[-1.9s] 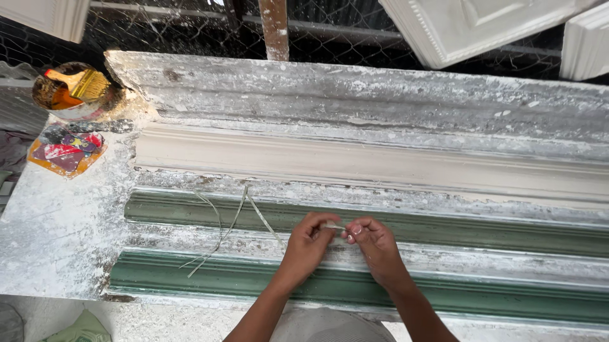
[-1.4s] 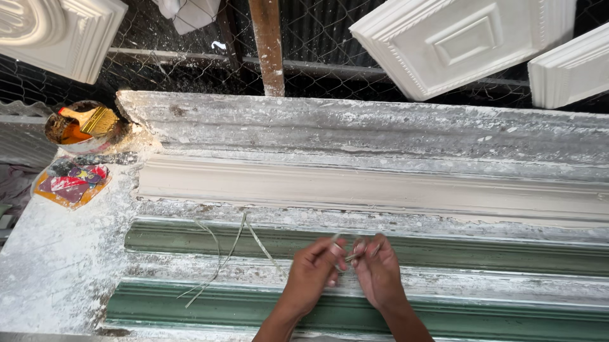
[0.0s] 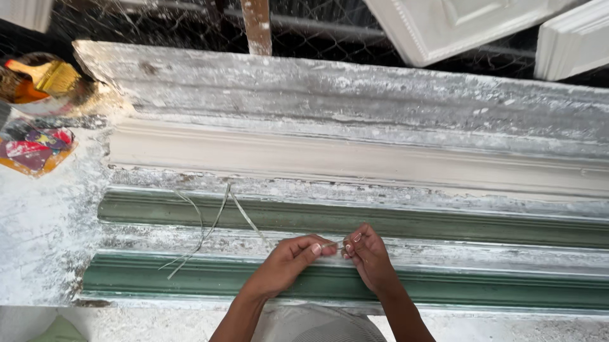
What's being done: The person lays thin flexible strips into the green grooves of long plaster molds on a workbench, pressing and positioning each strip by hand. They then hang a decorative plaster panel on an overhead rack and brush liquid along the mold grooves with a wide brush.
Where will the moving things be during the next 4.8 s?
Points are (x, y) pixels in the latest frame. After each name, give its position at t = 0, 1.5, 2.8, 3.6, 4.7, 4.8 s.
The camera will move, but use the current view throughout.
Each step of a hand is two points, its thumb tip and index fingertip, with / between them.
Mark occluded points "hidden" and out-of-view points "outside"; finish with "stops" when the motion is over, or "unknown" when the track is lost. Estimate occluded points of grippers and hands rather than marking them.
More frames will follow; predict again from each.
thin pale green strip: (337, 245) (292, 212) stops
thin pale green strip: (248, 219) (255, 233) (304, 251) (320, 248) (322, 229) (323, 218)
left hand: (321, 251)/(331, 255) (276, 248)/(277, 237) (313, 270)/(317, 268) (307, 252)/(313, 258) (298, 243)/(300, 238) (300, 238)/(300, 235)
right hand: (355, 236)/(355, 240) (352, 234)/(346, 229) (312, 248)/(294, 256) (326, 228)/(309, 228) (346, 229)/(332, 222) (338, 233)/(328, 223)

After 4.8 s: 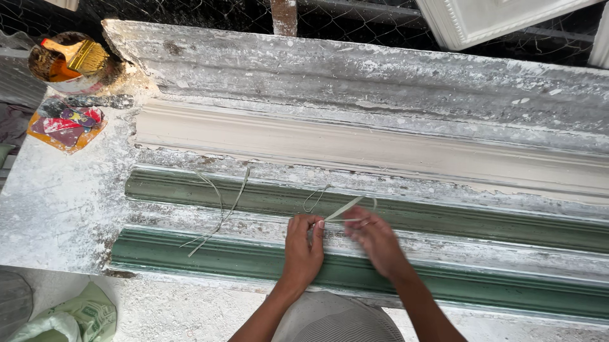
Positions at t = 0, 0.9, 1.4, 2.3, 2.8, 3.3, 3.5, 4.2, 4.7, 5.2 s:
thin pale green strip: (349, 206) (339, 216) (342, 248) (354, 233) (347, 229) (342, 225) (342, 224) (343, 235) (349, 229) (333, 230)
left hand: (322, 224)/(322, 222) (342, 252)/(346, 240) (341, 262)/(355, 256) (348, 227)/(349, 227) (342, 236)/(346, 228) (340, 230)/(343, 229) (339, 230)/(341, 230) (343, 241)/(342, 240) (347, 240)/(347, 228) (324, 228)/(329, 233)
right hand: (360, 222)/(350, 211) (347, 235)/(338, 235) (349, 252)/(342, 253) (355, 236)/(364, 230) (353, 230)/(353, 226) (347, 237)/(347, 226) (345, 234)/(346, 229) (348, 235)/(347, 230) (371, 224)/(369, 220) (347, 236)/(339, 237)

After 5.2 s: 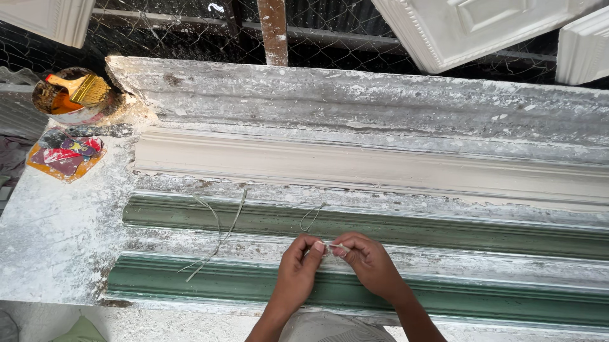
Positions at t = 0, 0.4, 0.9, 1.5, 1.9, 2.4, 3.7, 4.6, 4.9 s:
thin pale green strip: (330, 247) (346, 267) (335, 236) (324, 247) (356, 251) (326, 248) (323, 242) (304, 202) (303, 208)
left hand: (321, 245)/(326, 250) (326, 258)/(325, 280) (316, 243)/(327, 237) (315, 227)/(324, 225) (347, 258)/(358, 267) (323, 229)/(316, 231) (317, 226)/(311, 231) (301, 219)/(301, 216) (301, 228)/(300, 222)
right hand: (344, 252)/(336, 254) (369, 255)/(369, 270) (361, 234)/(355, 231) (343, 268)/(345, 266) (366, 238)/(365, 238) (342, 259)/(345, 257) (333, 255)/(335, 256) (370, 236)/(363, 229) (370, 245)/(363, 240)

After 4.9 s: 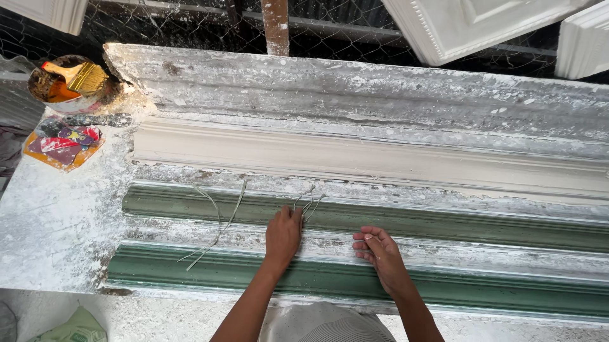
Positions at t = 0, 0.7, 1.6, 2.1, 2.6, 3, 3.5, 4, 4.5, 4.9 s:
thin pale green strip: (304, 199) (291, 200) stops
thin pale green strip: (232, 217) (243, 205) (241, 217) (268, 234) (271, 247) (268, 266) (261, 261) (251, 242) (281, 219) (268, 224)
left hand: (301, 219)/(299, 213) (252, 210)/(250, 212) (272, 236)/(286, 242) (280, 258)/(279, 275) (282, 261)/(277, 275) (263, 258)/(278, 238) (257, 266)/(269, 259) (265, 239)/(268, 237) (276, 250)/(275, 249) (279, 263)/(282, 251)
right hand: (369, 236)/(362, 231) (333, 237)/(326, 234) (310, 218)/(306, 226) (301, 219)/(287, 216) (302, 222)/(294, 228) (287, 252)/(282, 256) (284, 271)/(279, 249) (282, 248)/(272, 244) (292, 235)/(284, 233) (295, 251)/(288, 256)

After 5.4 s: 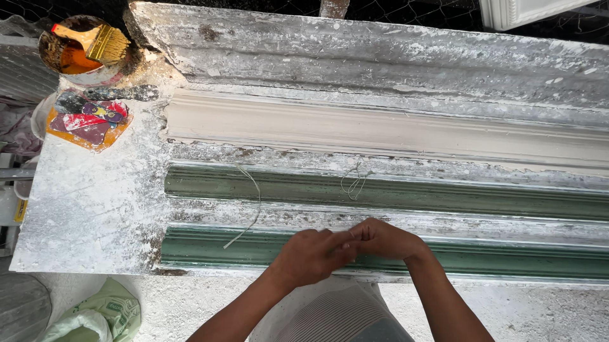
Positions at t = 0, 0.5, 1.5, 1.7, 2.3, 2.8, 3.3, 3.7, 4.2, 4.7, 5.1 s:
thin pale green strip: (343, 244) (338, 228) (348, 219) (345, 217) (337, 221) (329, 219) (334, 225) (337, 225) (328, 208) (345, 229) (341, 232)
left hand: (347, 255)/(350, 251) (335, 214)/(340, 222) (342, 225)/(343, 215) (338, 223)/(340, 213) (333, 220)/(337, 221) (327, 222)/(331, 225) (337, 226)/(339, 221) (340, 229)/(336, 210) (324, 221)/(329, 224) (335, 236)/(333, 247) (332, 240)/(329, 255)
right hand: (348, 247)/(341, 250) (344, 218)/(346, 217) (349, 220)/(353, 218) (347, 218)/(347, 215) (343, 221)/(339, 213) (335, 221)/(333, 219) (345, 219)/(345, 218) (360, 214)/(359, 211) (361, 222)/(353, 211) (349, 235)/(342, 238) (355, 228)/(352, 235)

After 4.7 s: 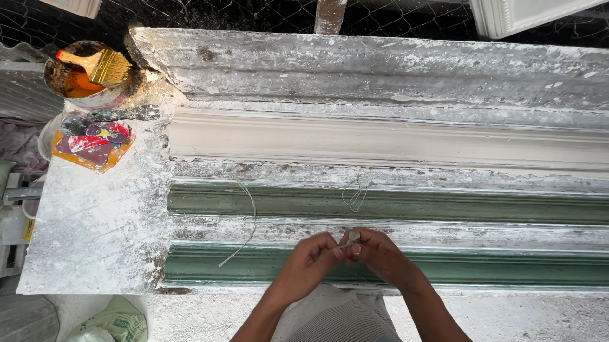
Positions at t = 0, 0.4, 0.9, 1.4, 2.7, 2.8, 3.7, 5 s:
thin pale green strip: (349, 240) (345, 244) (347, 234) (325, 237) (363, 246) (364, 245) (337, 194) (337, 194)
thin pale green strip: (255, 220) (255, 220) (255, 220) (255, 220) (255, 220) (255, 220) (255, 220) (239, 206)
left hand: (339, 249)/(337, 259) (336, 253)/(333, 268) (328, 256)/(340, 258) (312, 221)/(324, 219) (365, 267)/(373, 269) (374, 274)/(377, 273) (358, 240)/(355, 241) (245, 216)/(244, 215)
right hand: (354, 246)/(346, 250) (358, 239)/(357, 247) (370, 225)/(366, 225) (344, 255)/(353, 256) (379, 227)/(380, 227) (381, 227)/(381, 227) (391, 223)/(392, 223) (389, 225)/(379, 220)

